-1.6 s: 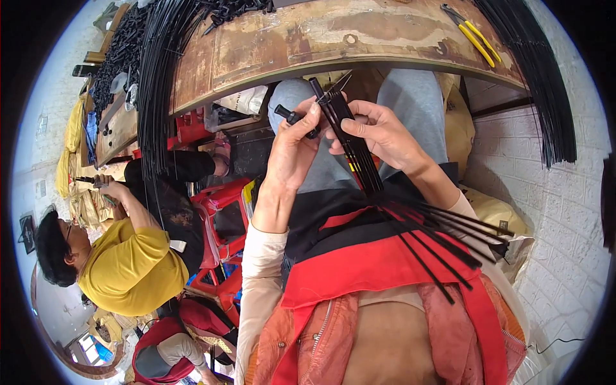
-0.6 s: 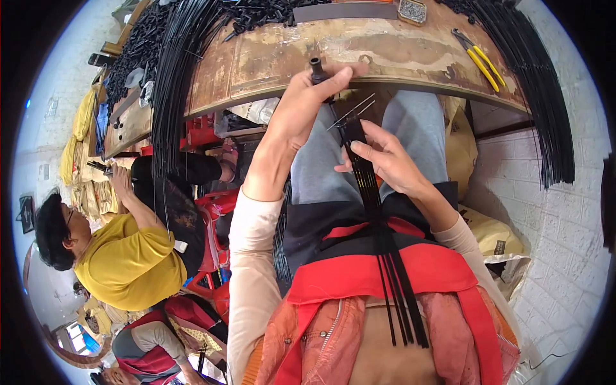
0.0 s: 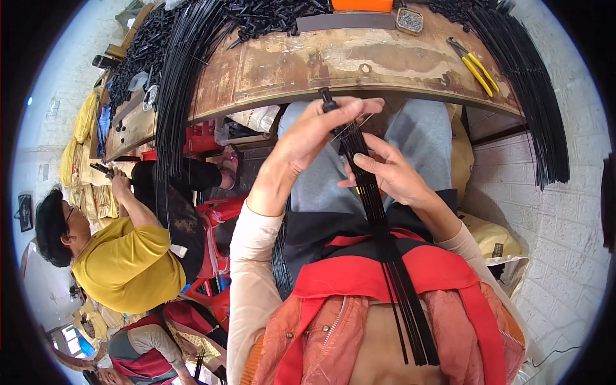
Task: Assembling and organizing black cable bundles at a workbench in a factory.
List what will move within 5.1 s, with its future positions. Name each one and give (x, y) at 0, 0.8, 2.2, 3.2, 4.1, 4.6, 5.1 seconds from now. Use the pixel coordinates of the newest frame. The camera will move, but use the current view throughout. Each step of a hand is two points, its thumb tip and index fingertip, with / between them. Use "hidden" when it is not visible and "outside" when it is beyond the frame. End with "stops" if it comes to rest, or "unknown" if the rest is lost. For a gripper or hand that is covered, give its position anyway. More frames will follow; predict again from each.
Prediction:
bundle of black umbrella ribs: (374, 212) (373, 201) (374, 203) (375, 199) (337, 149) (327, 138) (324, 141)
black plastic runner sleeve: (331, 107) (331, 101) (336, 102) (337, 105) (301, 75) (292, 71) (290, 73)
left hand: (350, 96)/(372, 101) (339, 106)/(336, 94) (339, 114)/(329, 97) (339, 123)/(328, 97) (309, 105)/(308, 91) (289, 99)/(295, 86) (285, 96)/(299, 85)
right hand: (356, 157)/(344, 146) (359, 148)/(346, 136) (362, 147)/(349, 132) (361, 145)/(345, 133) (332, 121)/(328, 112) (321, 112)/(314, 107) (323, 113)/(316, 110)

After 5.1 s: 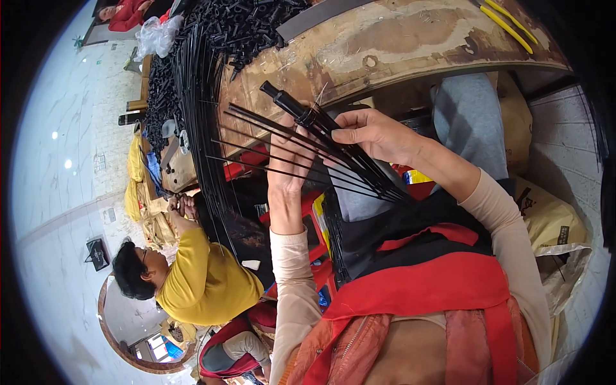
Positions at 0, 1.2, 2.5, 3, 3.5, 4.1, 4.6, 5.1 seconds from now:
bundle of black umbrella ribs: (346, 162) (344, 179) (353, 182) (352, 180) (338, 200) (339, 189) (354, 167) (362, 182)
black plastic runner sleeve: (286, 101) (292, 110) (302, 121) (306, 117) (288, 156) (292, 163) (327, 125) (347, 138)
yellow-handled pincers: (501, 19) (501, 19) (501, 19) (501, 19) (501, 19) (501, 19) (494, 1) (447, 189)
left hand: (291, 126)/(302, 108) (335, 141)/(325, 134) (346, 145)/(341, 134) (346, 146)/(347, 130) (336, 177)/(338, 164) (338, 170)/(353, 163) (372, 156)/(371, 133) (385, 176)/(398, 143)
right hand: (336, 133)/(329, 130) (343, 155)/(339, 148) (355, 154)/(349, 148) (358, 156)/(354, 149) (347, 181)/(339, 174) (367, 184)/(356, 180) (498, 9)/(501, 3) (451, 186)/(425, 155)

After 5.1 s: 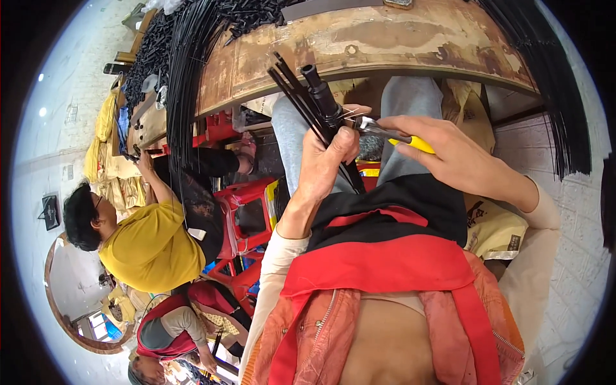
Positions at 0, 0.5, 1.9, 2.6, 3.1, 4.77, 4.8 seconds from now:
yellow-handled pincers: (399, 139) (385, 135) (388, 126) (384, 136) (381, 143) (381, 138) (379, 138)
left hand: (347, 125)/(362, 109) (353, 133)/(367, 115) (355, 132)/(367, 107) (347, 131)/(364, 106) (342, 126)/(358, 108) (347, 125)/(347, 137) (343, 126)/(348, 134)
right hand: (404, 149)/(384, 119) (400, 147)/(383, 115) (417, 149)/(417, 103) (405, 154)/(408, 130) (386, 156)/(394, 156) (386, 140)/(420, 148) (382, 146)/(408, 149)

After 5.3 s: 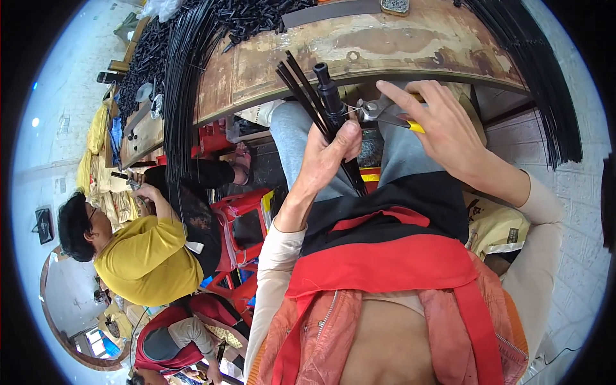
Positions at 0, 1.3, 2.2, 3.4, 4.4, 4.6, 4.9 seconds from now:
bundle of black umbrella ribs: (327, 130) (333, 129) (329, 130) (323, 130) (310, 112) (327, 125) (327, 129)
black plastic runner sleeve: (328, 91) (336, 91) (336, 94) (330, 94) (311, 86) (335, 101) (330, 101)
yellow-handled pincers: (402, 118) (408, 121) (405, 126) (392, 137) (388, 9) outside outside
left hand: (353, 122)/(354, 127) (365, 126)/(359, 135) (360, 125)/(373, 106) (354, 124)/(356, 115) (333, 105)/(342, 106) (352, 121)/(356, 122) (349, 123)/(354, 123)
right hand: (415, 120)/(384, 86) (417, 142)/(408, 106) (420, 161)/(414, 137) (397, 150)/(403, 154) (405, 9)/(402, 5) (399, 3)/outside outside

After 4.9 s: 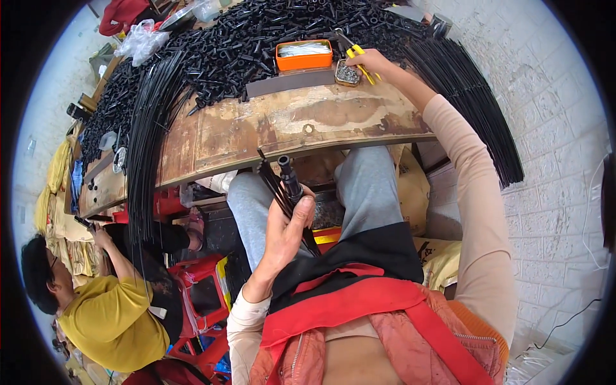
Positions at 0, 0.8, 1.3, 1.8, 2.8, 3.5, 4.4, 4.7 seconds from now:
bundle of black umbrella ribs: (287, 204) (278, 206) (276, 207) (274, 207) (278, 206) (179, 204) hidden hidden
black plastic runner sleeve: (290, 178) (285, 179) (284, 182) (276, 180) (289, 181) (115, 191) hidden hidden
yellow-handled pincers: (355, 56) (330, 174) (332, 177) (325, 179) (345, 204) (363, 118) stops
bundle of black umbrella ribs: hidden hidden hidden hidden hidden hidden (359, 208) (341, 205)
left hand: (307, 199)/(310, 198) (276, 201)/(307, 172) (279, 202)/(307, 173) (266, 197)/(301, 166) (277, 197)/(313, 194) (113, 197)/(136, 167) (324, 200)/(332, 209) (339, 207)/(339, 187)
right hand: (345, 63)/(349, 66) (312, 191)/(305, 191) (309, 198)/(305, 197) (325, 190)/(331, 193) (349, 216)/(349, 207) (339, 197)/(332, 182) (359, 210)/(366, 191) (346, 206)/(351, 187)

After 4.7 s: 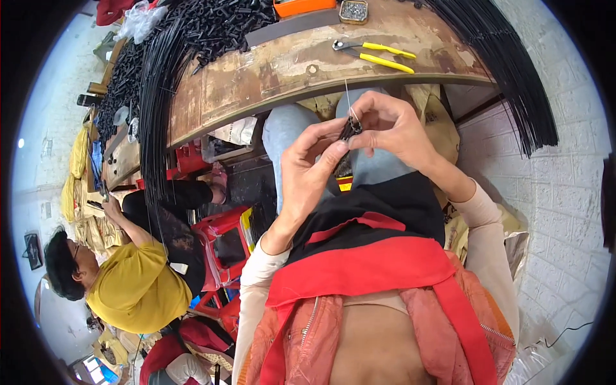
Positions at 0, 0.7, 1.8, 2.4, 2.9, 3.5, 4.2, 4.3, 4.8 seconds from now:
bundle of black umbrella ribs: (346, 142) (334, 163) (350, 128) (351, 128) (354, 135) (349, 152) (382, 148) (383, 147) (335, 135)
small black notched cap: hidden hidden outside (412, 3) (369, 77) (366, 103) (417, 108) (420, 107) (309, 86)
left hand: (344, 144)/(344, 123) (334, 154)/(317, 151) (351, 122)/(352, 115) (349, 117)/(349, 113) (366, 113)/(371, 89) (363, 123)/(366, 106) (389, 121)/(393, 112) (389, 120)/(393, 110) (340, 105)/(312, 91)
right hand: (352, 144)/(358, 123) (336, 159)/(351, 139) (375, 111)/(381, 95) (404, 9)/(410, 3) (378, 72)/(370, 70) (381, 102)/(376, 93) (410, 128)/(416, 105) (411, 127)/(416, 104) (346, 112)/(336, 89)

